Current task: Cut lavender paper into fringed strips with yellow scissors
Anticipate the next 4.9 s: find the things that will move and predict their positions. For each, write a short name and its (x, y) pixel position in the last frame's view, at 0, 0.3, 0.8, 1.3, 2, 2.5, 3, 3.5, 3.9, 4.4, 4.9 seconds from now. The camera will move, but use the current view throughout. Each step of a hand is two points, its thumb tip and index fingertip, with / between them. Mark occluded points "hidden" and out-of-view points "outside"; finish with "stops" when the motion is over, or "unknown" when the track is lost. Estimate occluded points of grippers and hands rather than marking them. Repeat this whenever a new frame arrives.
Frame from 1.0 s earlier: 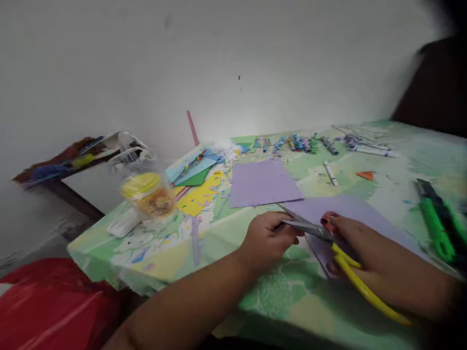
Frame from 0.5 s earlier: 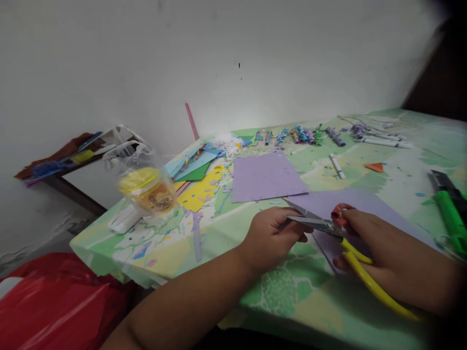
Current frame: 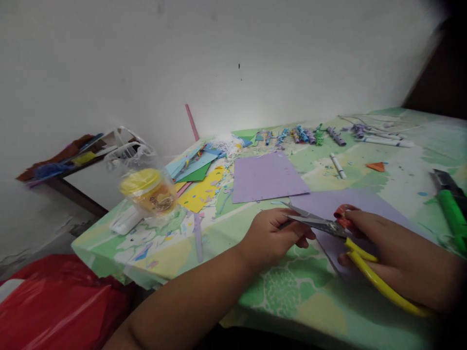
small lavender paper strip: (302, 220) (300, 220) (296, 217) (296, 222) (294, 215) (295, 215) (296, 217) (297, 218) stops
left hand: (311, 225)/(313, 234) (313, 228)/(310, 236) (303, 219)/(304, 228) (302, 224)/(306, 235) (299, 225)/(303, 226) (301, 222)/(305, 232) (302, 223)/(304, 234) (303, 227)/(305, 236) (303, 226)/(304, 236) (300, 219)/(301, 226) (302, 223)/(305, 231)
right hand: (334, 248)/(333, 226) (337, 249)/(336, 230) (334, 250)/(331, 232) (333, 256)/(329, 231) (335, 252)/(330, 227) (334, 251)/(328, 228) (337, 253)/(330, 233) (333, 257)/(331, 237) (336, 252)/(330, 233) stops

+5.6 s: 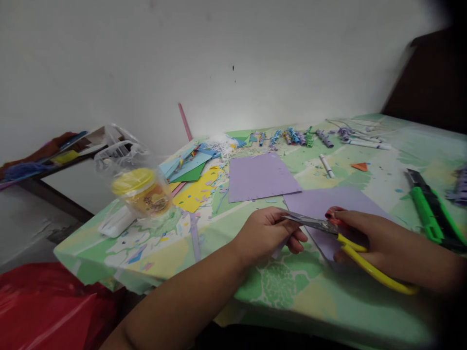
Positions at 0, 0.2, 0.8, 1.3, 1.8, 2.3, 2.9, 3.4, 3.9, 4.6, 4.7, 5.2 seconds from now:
left hand: (308, 222)/(300, 232) (309, 219)/(300, 227) (298, 213)/(295, 226) (294, 210)/(292, 221) (299, 220)/(302, 234) (300, 224)/(303, 235) (301, 226)/(303, 234) (298, 219)/(295, 231) (294, 209)/(295, 224) (299, 220)/(302, 228) stops
right hand: (327, 250)/(324, 233) (329, 247)/(326, 231) (331, 240)/(324, 228) (332, 244)/(324, 225) (331, 250)/(325, 232) (332, 254)/(323, 234) (333, 254)/(327, 235) (330, 246)/(328, 233) (332, 246)/(326, 231) (333, 249)/(324, 227) stops

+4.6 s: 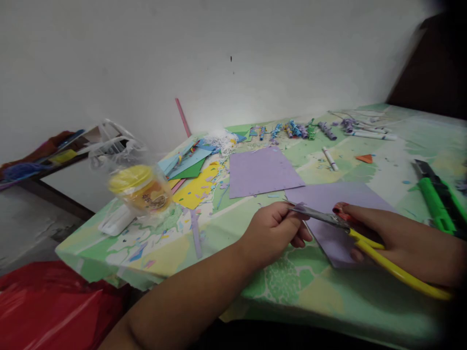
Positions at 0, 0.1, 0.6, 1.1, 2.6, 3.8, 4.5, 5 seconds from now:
yellow and red handled scissors: (350, 229) (351, 229) (349, 229) (348, 229) (346, 230) (344, 232) (349, 218) (345, 202)
small lavender paper strip: (299, 210) (300, 210) (301, 211) (300, 211) (301, 212) (296, 214) (283, 214) (272, 204)
left hand: (303, 214)/(306, 223) (302, 216)/(306, 223) (302, 218)/(306, 224) (302, 215)/(306, 223) (305, 217)/(309, 228) (303, 223)/(306, 230) (294, 210)/(290, 208) (278, 194)/(279, 197)
right hand: (338, 244)/(328, 221) (340, 246)/(329, 220) (337, 247)/(329, 225) (339, 247)/(330, 226) (335, 247)/(327, 223) (334, 249)/(329, 225) (335, 233)/(337, 215) (337, 213)/(351, 203)

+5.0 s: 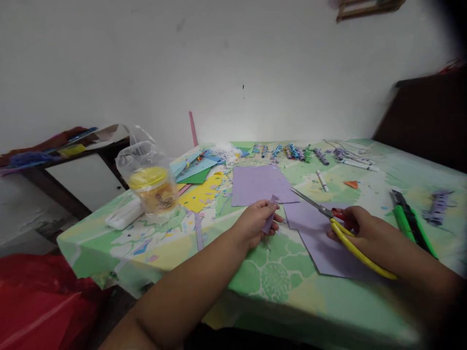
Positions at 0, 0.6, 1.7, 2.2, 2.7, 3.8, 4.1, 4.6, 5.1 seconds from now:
yellow and red handled scissors: (333, 220) (325, 232) (329, 236) (329, 237) (330, 238) (329, 239) stops
small lavender paper strip: (271, 214) (285, 212) (290, 215) (290, 216) (290, 214) (291, 217) (291, 218) (290, 215) (296, 219)
left hand: (276, 206)/(277, 208) (289, 213)/(290, 220) (296, 221)/(296, 223) (297, 222)/(296, 223) (294, 218)/(295, 221) (302, 221)/(298, 226) (299, 219)/(297, 227) (291, 219)/(294, 229) (299, 225)/(297, 235)
right hand: (325, 228)/(338, 221) (319, 245)/(317, 229) (322, 251)/(316, 237) (321, 252)/(320, 238) (322, 253)/(316, 230) (320, 254)/(316, 237) (320, 255)/(316, 238) (320, 253)/(314, 231) (318, 257)/(313, 235)

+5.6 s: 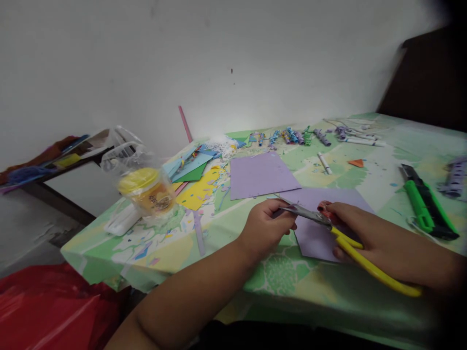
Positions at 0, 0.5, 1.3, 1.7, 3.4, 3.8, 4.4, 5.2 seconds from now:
yellow and red handled scissors: (333, 227) (332, 226) (331, 227) (332, 227) hidden hidden hidden (354, 212)
small lavender paper strip: (293, 208) (294, 205) (291, 210) (293, 210) (272, 201) (274, 187) (312, 163) (312, 184)
left hand: (297, 215)/(295, 217) (294, 209)/(294, 222) (299, 216)/(299, 222) (295, 216)/(297, 222) (272, 199)/(270, 198) (275, 198)/(278, 196) (328, 157)/(319, 174) (318, 190)/(324, 192)

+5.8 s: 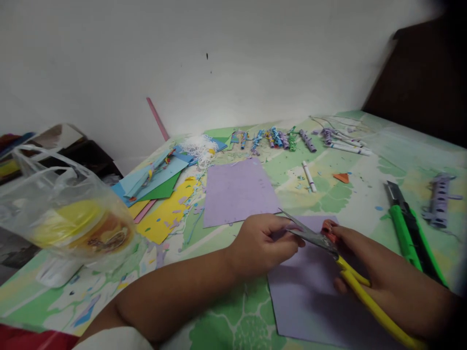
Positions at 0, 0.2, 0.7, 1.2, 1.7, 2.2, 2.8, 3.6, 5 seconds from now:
left hand: (297, 241)/(307, 250) (299, 242)/(306, 253) (301, 246)/(301, 257) (303, 247)/(305, 254) (305, 253)/(311, 250) (303, 242)/(302, 255) (299, 237)/(303, 254) (304, 238)/(308, 247) (294, 242)/(298, 247)
right hand: (328, 275)/(317, 239) (330, 276)/(319, 242) (332, 276)/(323, 249) (334, 274)/(326, 252) (332, 277)/(331, 252) (330, 275)/(320, 238) (328, 274)/(320, 238) (329, 265)/(326, 240) (327, 269)/(326, 239)

